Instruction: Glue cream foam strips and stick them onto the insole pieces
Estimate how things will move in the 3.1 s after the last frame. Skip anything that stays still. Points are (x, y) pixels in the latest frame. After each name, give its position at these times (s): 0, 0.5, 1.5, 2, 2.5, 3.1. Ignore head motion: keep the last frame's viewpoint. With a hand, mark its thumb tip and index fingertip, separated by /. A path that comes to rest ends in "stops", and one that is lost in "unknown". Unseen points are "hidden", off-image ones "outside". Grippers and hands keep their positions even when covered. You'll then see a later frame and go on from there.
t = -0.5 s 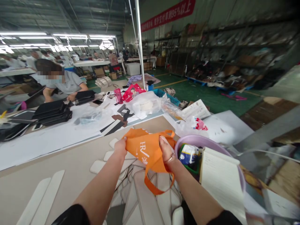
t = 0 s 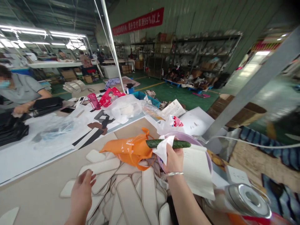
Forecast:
white paper tissue: (164, 148) outside hidden hidden hidden hidden
green cucumber: (168, 144) outside hidden hidden hidden hidden
right hand: (166, 141)/(172, 137) outside unknown

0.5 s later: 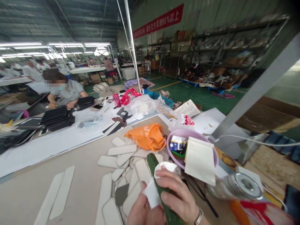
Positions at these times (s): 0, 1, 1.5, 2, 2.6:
white paper tissue: (158, 182) hidden hidden hidden outside
green cucumber: (162, 187) hidden hidden hidden outside

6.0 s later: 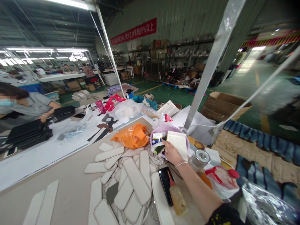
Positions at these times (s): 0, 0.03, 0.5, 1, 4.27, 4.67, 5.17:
right hand: (168, 152)/(162, 141) (168, 153)/(162, 141) (165, 151)/(162, 141) outside unknown

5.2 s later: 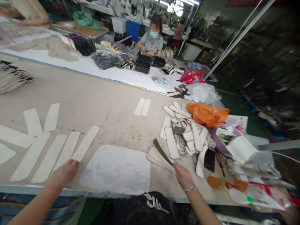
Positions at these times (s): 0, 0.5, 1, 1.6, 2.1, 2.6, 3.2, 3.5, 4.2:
grey-edged insole piece: (164, 153) (126, 172) (130, 172) (126, 176) (127, 171) stops
cream foam strip: (91, 151) (100, 159) (114, 172) (126, 171) stops
right hand: (175, 168)/(170, 164) (140, 178)/(137, 177) (142, 157)/(141, 152) (147, 166)/(147, 165) (146, 162)/(146, 162) stops

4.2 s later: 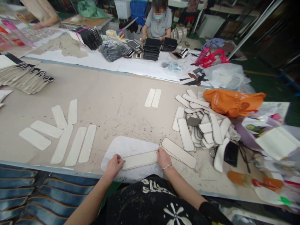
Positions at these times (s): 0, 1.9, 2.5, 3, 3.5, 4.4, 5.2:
grey-edged insole piece: (140, 161) (145, 159) (166, 139) (181, 126) (183, 127) stops
cream foam strip: (140, 159) (145, 158) (166, 138) (181, 125) (183, 127) stops
grey-edged insole piece: (179, 153) (179, 153) (179, 153) (179, 153) (175, 148) (140, 150) (140, 150)

